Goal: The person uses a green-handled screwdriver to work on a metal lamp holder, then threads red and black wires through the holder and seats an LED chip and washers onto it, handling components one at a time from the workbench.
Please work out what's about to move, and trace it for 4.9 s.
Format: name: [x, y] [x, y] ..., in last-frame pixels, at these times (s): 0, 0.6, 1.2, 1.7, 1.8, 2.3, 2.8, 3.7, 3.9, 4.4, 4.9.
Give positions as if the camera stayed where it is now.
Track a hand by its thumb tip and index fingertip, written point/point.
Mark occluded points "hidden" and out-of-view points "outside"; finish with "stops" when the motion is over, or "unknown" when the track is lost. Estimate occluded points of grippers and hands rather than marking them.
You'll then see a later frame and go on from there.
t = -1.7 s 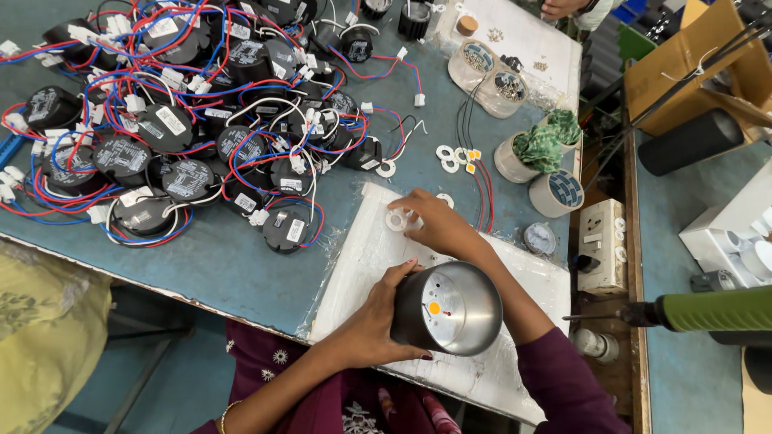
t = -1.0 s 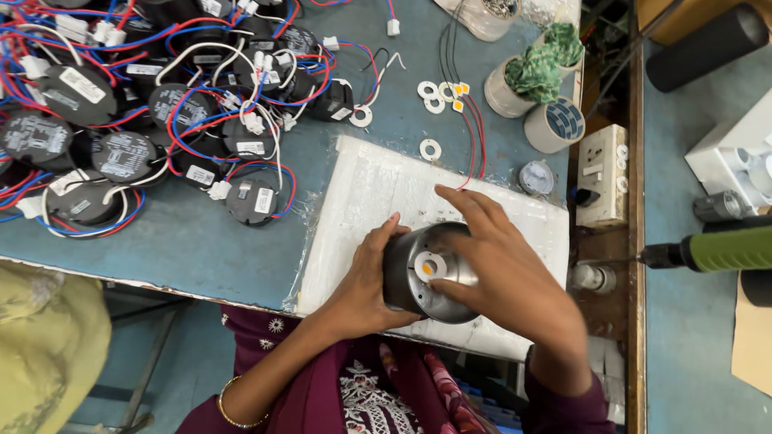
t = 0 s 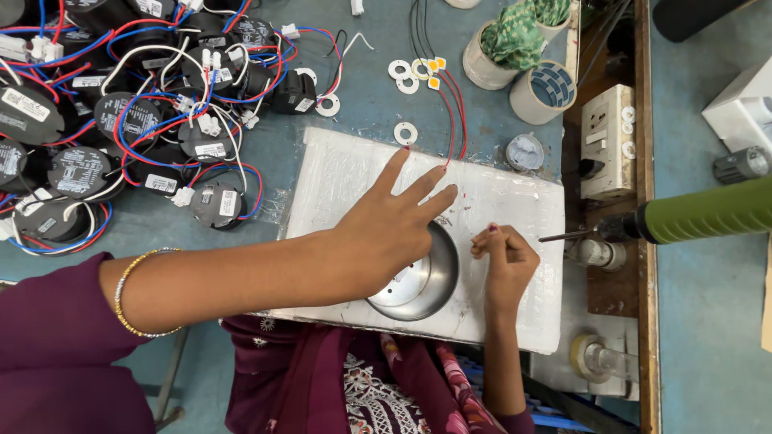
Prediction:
green electric screwdriver: [706, 213] [706, 213] [706, 213] [706, 213] [706, 213] [706, 213] [706, 213] outside outside [639, 321] [617, 279]
left hand: [389, 258]/[399, 246] [383, 258]/[392, 249] [382, 260]/[393, 250] [380, 257]/[388, 247] [381, 256]/[390, 246] [381, 259]/[393, 246] [375, 256]/[397, 247] [374, 254]/[392, 248] [378, 258]/[399, 248] [393, 258]/[404, 250] [404, 265]/[409, 252]
right hand: [494, 229]/[479, 244] [483, 226]/[470, 239] [468, 226]/[467, 223] [437, 219]/[439, 210] [436, 218]/[440, 211] [477, 242]/[472, 229] [545, 235]/[541, 231] [680, 261]/[759, 198] outside [698, 341]/[697, 297] [591, 265]/[628, 223]

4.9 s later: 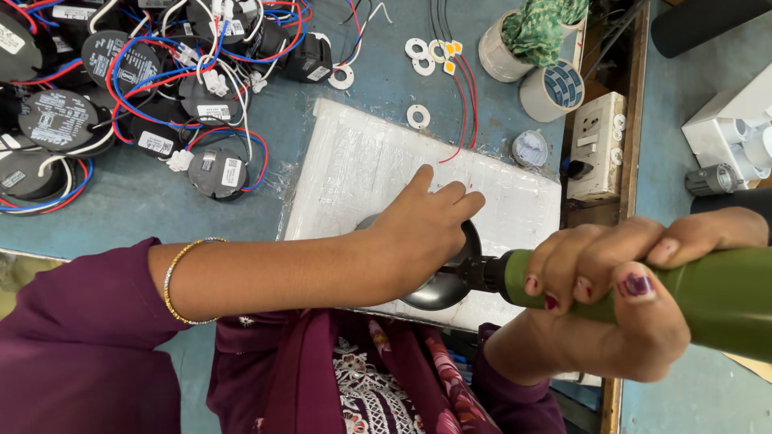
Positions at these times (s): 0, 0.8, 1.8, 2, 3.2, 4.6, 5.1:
green electric screwdriver: [651, 293] [685, 285] outside outside outside [698, 219] [670, 212]
left hand: [423, 260]/[428, 247] [425, 247]/[427, 244] [430, 186]/[430, 182] [442, 179]/[441, 174] [459, 291]/[443, 273] [443, 317]/[420, 197] [443, 316]/[425, 201]
right hand: [645, 282]/[683, 245] [632, 250]/[665, 226] [722, 232]/[741, 228] [736, 250]/[747, 245] outside [628, 193]/[662, 174] [612, 197]/[650, 167]

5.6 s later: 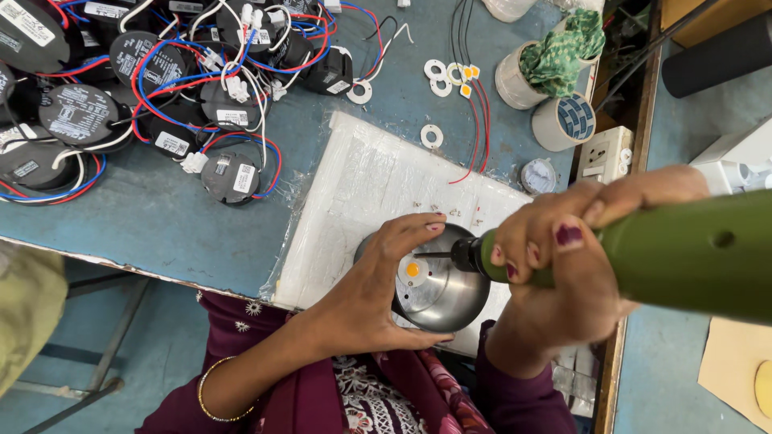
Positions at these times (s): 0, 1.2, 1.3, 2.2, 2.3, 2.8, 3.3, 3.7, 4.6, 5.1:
black cylindrical metal lamp holder: [432, 277] [434, 274] [434, 274] [434, 265] [430, 263] [352, 265] outside outside hidden hidden
green electric screwdriver: [657, 256] [672, 327] [670, 326] [717, 301] [750, 337] outside stops
left hand: [443, 341]/[435, 229] [416, 324]/[411, 224] [415, 324]/[411, 224] [417, 321]/[407, 222] [413, 318]/[403, 220] [347, 341]/[362, 284] [516, 431]/[559, 383] [511, 379]/[538, 350] [510, 361]/[518, 341] [513, 369]/[524, 346]
right hand: [572, 218]/[604, 205] [646, 315]/[668, 295] [644, 312]/[671, 290] outside/[734, 305] outside [536, 430]/[718, 414] outside outside outside outside

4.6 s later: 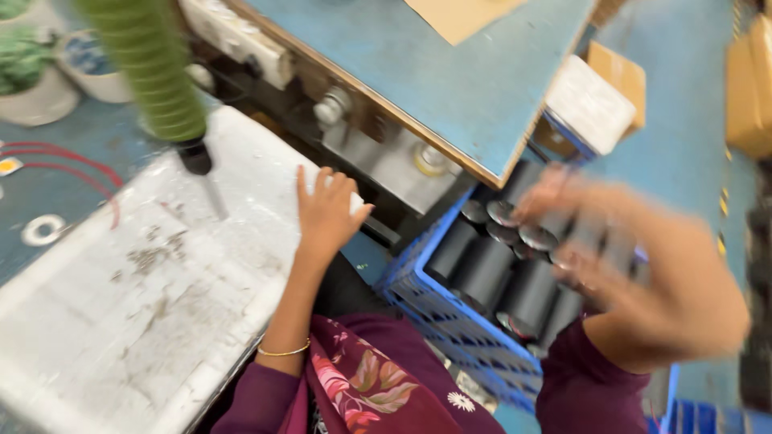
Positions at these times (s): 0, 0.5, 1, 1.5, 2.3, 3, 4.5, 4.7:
black cylindrical metal lamp holder: hidden hidden outside outside [384, 128] [163, 297] [135, 333] [134, 330]
LED chip with red and black wires: [7, 166] [7, 166] [7, 166] [7, 166] [7, 166] [7, 166] [7, 166] outside
left hand: [368, 206]/[351, 192] [376, 205]/[358, 187] [375, 205]/[358, 185] [345, 241]/[345, 205] [332, 269]/[290, 223] [226, 330]/[63, 285] outside outside
right hand: [582, 265]/[576, 208] [494, 412]/[441, 385] [532, 144]/[516, 107] outside [439, 126]/[417, 123] [258, 313]/[213, 266] [207, 365]/[142, 275] [206, 364]/[144, 271]

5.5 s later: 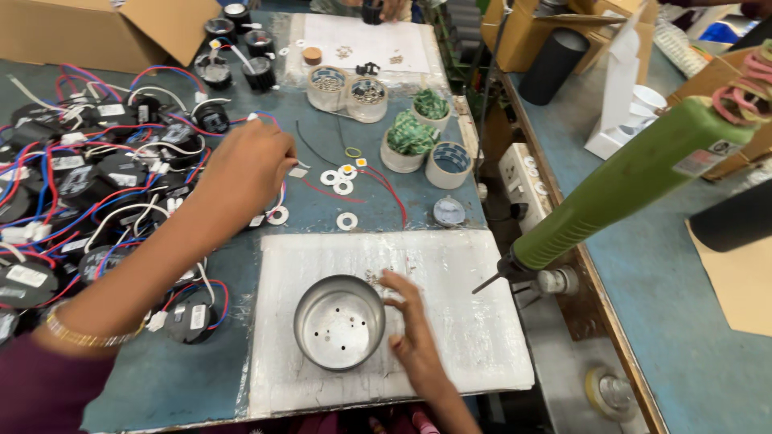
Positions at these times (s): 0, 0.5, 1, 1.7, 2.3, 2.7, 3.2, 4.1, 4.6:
LED chip with red and black wires: [297, 172] [347, 275] [422, 309] [379, 353] [376, 349] [376, 350] [368, 358] [381, 346] [409, 325]
left hand: [293, 168]/[287, 163] [238, 323]/[256, 281] [189, 315]/[189, 294] [322, 343]/[328, 329] [325, 328]/[331, 326] [325, 329]/[323, 336] [324, 326]/[324, 333] [325, 339]/[330, 325] [342, 346]/[347, 334]
right hand: [375, 333]/[389, 276] [390, 265]/[386, 247] [458, 285]/[451, 272] [372, 279]/[353, 272] [376, 276]/[357, 267] [371, 276]/[352, 270] [363, 283]/[343, 276] [362, 309]/[349, 300] [364, 303]/[352, 290]

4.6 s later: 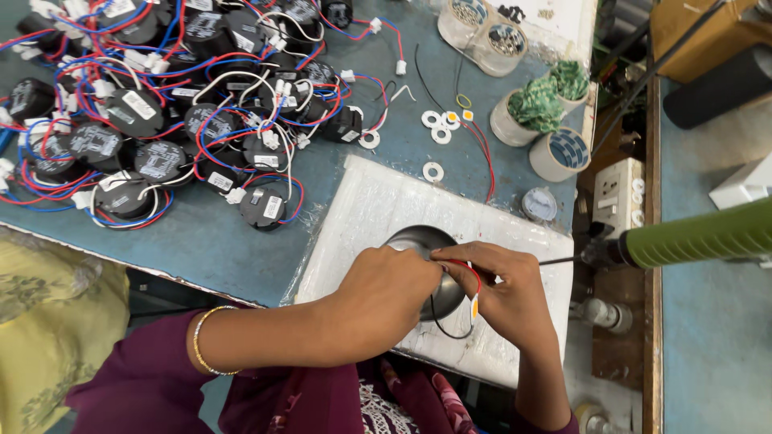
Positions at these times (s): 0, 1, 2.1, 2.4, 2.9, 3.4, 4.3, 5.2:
LED chip with red and black wires: [475, 306] [467, 287] [424, 322] [439, 285] [462, 302] [462, 302] [441, 304] [404, 293]
left hand: [408, 299]/[416, 290] [399, 287]/[414, 279] [368, 325]/[401, 284] [378, 300]/[391, 288] [388, 296]/[400, 291] [393, 298]/[402, 295] [390, 300]/[395, 301] [378, 306]/[372, 282]
right hand: [447, 269]/[440, 253] [441, 253]/[433, 239] [429, 300]/[429, 288] [438, 295]/[434, 280] [430, 298]/[430, 282] [428, 295]/[428, 281] [440, 303]/[432, 281] [427, 304]/[421, 287]

